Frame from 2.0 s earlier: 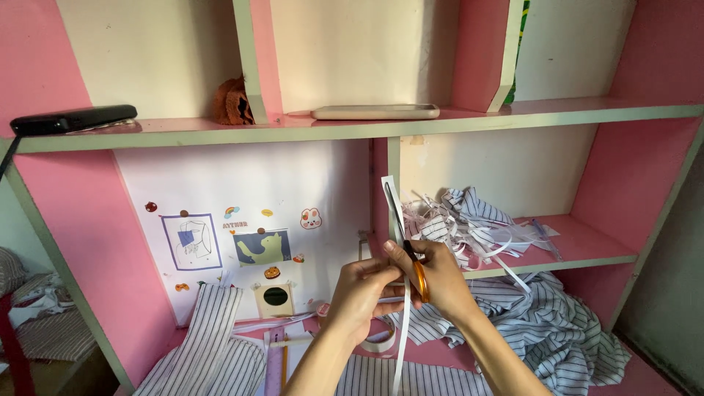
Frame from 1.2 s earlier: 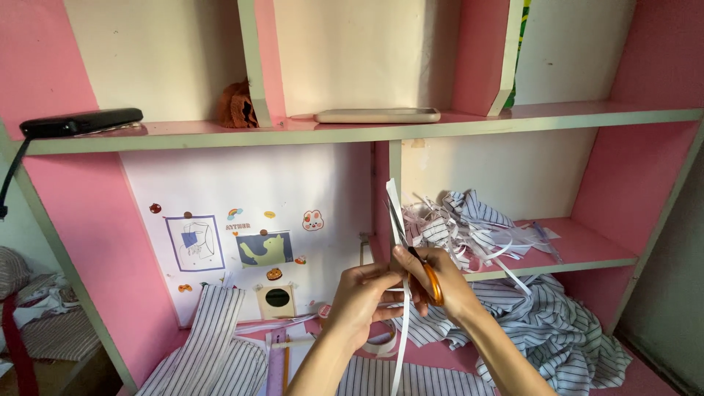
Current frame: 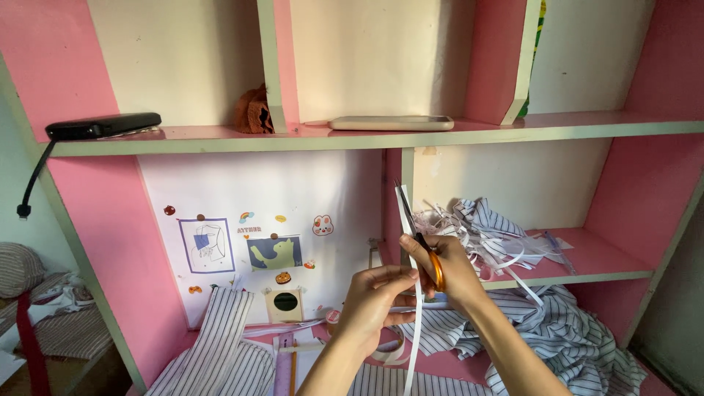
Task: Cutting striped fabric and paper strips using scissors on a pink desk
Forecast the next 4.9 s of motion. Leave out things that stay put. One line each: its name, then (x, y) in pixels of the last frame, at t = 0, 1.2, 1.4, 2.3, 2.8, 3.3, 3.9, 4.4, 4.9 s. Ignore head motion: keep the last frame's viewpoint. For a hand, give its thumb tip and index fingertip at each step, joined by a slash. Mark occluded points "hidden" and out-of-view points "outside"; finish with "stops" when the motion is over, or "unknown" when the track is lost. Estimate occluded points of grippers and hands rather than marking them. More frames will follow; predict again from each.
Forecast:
orange-handled scissors: (421, 240) (408, 264) (456, 360) outside outside stops
narrow white tape strip: (418, 303) (350, 326) outside outside outside outside outside outside outside
left hand: (417, 272)/(419, 276) (359, 322)/(358, 329) (323, 388)/(315, 394) outside outside outside outside outside outside
right hand: (398, 239)/(418, 268) (385, 269)/(401, 291) outside/(454, 377) outside outside outside outside outside outside

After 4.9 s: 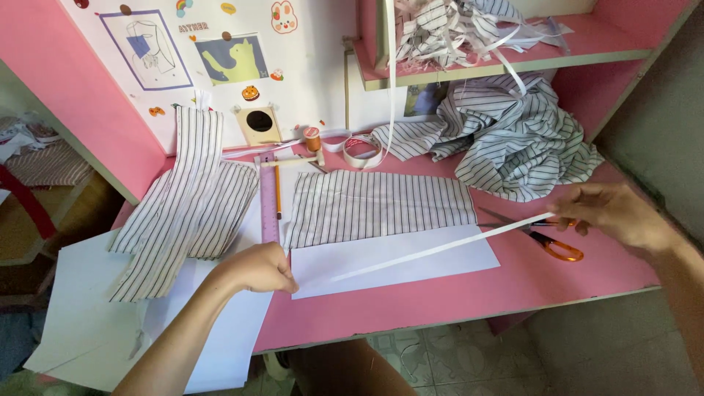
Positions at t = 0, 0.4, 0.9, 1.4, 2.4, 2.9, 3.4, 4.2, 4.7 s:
narrow white tape strip: (424, 253) (421, 263) (419, 269) (420, 272) (418, 272) stops
left hand: (293, 292)/(278, 294) (292, 294)/(276, 280) (292, 294)/(283, 284) (278, 279)/(284, 277) (285, 291)/(291, 275) (284, 292)/(291, 273) (291, 301)/(284, 270) (294, 297)/(281, 276) (290, 295)/(289, 274)
right hand: (553, 209)/(550, 215) (536, 227)/(541, 233) (536, 239)/(537, 247) (535, 244)/(548, 255) (536, 245)/(548, 256) (532, 243)/(547, 256) (530, 244)/(548, 257) (531, 251)/(547, 257) (528, 253)/(543, 260)

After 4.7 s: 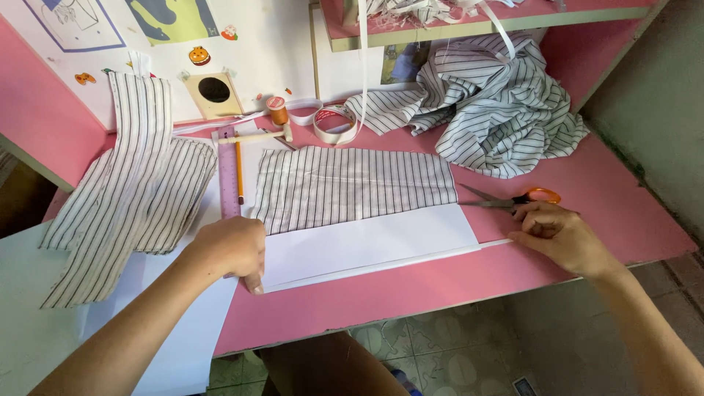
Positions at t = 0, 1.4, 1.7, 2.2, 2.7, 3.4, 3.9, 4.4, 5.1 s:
orange-handled scissors: (513, 201) (513, 201) (513, 201) (513, 201) (513, 201) (513, 201) (513, 201) (513, 201) (558, 216)
narrow white tape strip: (391, 265) (371, 269) (381, 265) (378, 266) (378, 266) (416, 260) (424, 258) (423, 256) (419, 261)
short white tape piece: hidden hidden hidden hidden hidden (497, 243) (503, 236) (506, 230) (497, 234)
left hand: (251, 296)/(248, 273) (245, 294)/(253, 281) (243, 297)/(252, 282) (244, 295)/(251, 281) (249, 297)/(255, 284) (454, 233)/(468, 219) (488, 241)/(495, 238) (479, 245)/(493, 238) (480, 248)/(500, 231)
right hand: (513, 237)/(529, 245) (446, 241)/(454, 224) (245, 337)/(258, 273) (382, 293)/(406, 255) (499, 259)/(507, 234) (517, 238)/(522, 232) (522, 232)/(517, 234) (533, 227)/(524, 217) (577, 234)/(565, 211)

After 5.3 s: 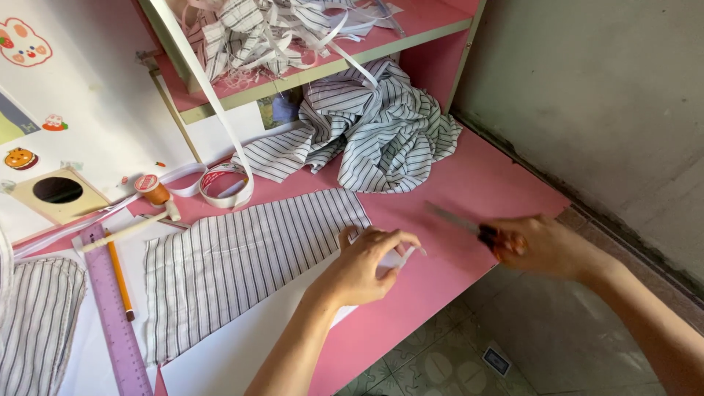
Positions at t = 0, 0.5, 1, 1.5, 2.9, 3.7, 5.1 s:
orange-handled scissors: (484, 232) (457, 283) (441, 283) (434, 284) (437, 225) (436, 220) (436, 220)
narrow white tape strip: (342, 315) (336, 322) (330, 325) (330, 326) (350, 313) stops
short white tape piece: (411, 252) (405, 243) (406, 242) (405, 243) (375, 229) (387, 249) (391, 255)
left hand: (393, 274)/(414, 245) (394, 273)/(410, 236) (394, 280)/(408, 236) (394, 280)/(408, 236) (380, 243)/(380, 240) (396, 252)/(388, 228) (393, 240)/(390, 244)
right hand: (496, 255)/(477, 229) (467, 299)/(477, 316) (443, 299)/(446, 313) (437, 299)/(439, 315) (447, 249)/(444, 220) (424, 263)/(417, 250) (421, 272)/(406, 260)

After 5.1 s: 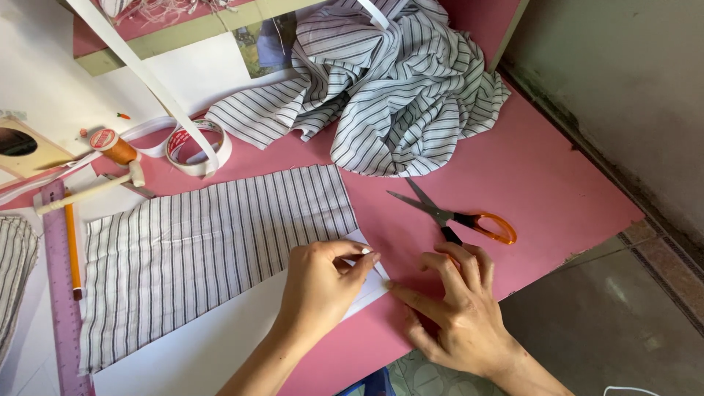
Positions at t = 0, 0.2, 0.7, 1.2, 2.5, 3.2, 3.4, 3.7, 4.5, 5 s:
orange-handled scissors: (450, 220) (450, 220) (450, 220) (450, 220) (450, 220) (450, 220) (458, 228) (465, 225) (410, 261) (339, 371)
long white tape strip: (132, 61) (132, 61) (132, 61) (132, 61) (132, 61) (132, 61) (132, 61) (132, 61) (54, 25) outside
short white tape piece: (377, 267) (377, 265) (376, 263) (370, 250) (375, 265) stops
left hand: (377, 256)/(375, 259) (377, 251)/(379, 253) (376, 248)/(373, 258) (378, 251)/(361, 218) (358, 258)/(340, 234) (323, 225)/(322, 229) (190, 214)/(186, 208) (175, 189)/(169, 177) (203, 236)/(209, 238) (220, 385)/(223, 349)
right hand: (407, 307)/(390, 286) (408, 308)/(392, 287) (412, 309)/(392, 284) (418, 313)/(389, 284) (419, 321)/(388, 293) (441, 289)/(430, 281) (479, 263)/(475, 220) (474, 256)/(474, 215) (416, 295)/(409, 273) outside

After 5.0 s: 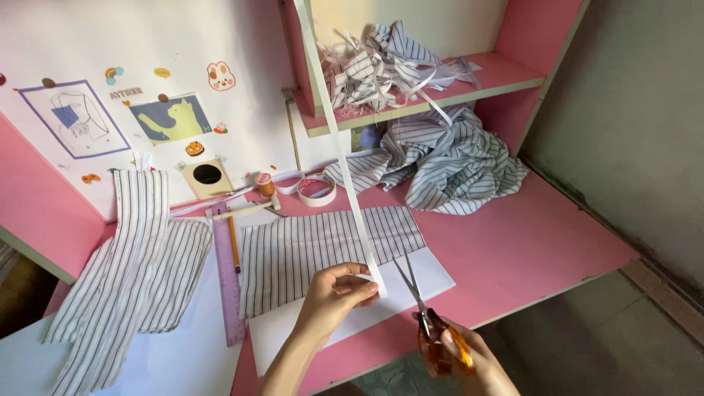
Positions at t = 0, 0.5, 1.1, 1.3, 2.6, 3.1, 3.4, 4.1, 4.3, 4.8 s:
orange-handled scissors: (427, 319) (415, 359) (388, 374) (377, 373) (374, 371) (371, 375) (374, 394) (384, 380) (371, 357) (366, 344)
long white tape strip: (336, 143) (340, 163) (323, 177) (316, 178) (310, 187) (308, 185) stops
left hand: (376, 287)/(372, 274) (379, 303)/(373, 294) (357, 314)/(348, 277) (350, 318)/(340, 283) (350, 321)/(341, 296) (345, 320)/(339, 296) (340, 317)/(332, 297) (344, 326)/(328, 306) (351, 330)/(327, 308) (352, 328)/(325, 312)
right hand: (445, 333)/(414, 326) (424, 391)/(402, 349) outside/(373, 363) outside/(365, 363) outside/(366, 361) outside/(352, 367) outside/(355, 394) outside/(361, 387) (366, 395)/(360, 389) (358, 375)/(340, 350)

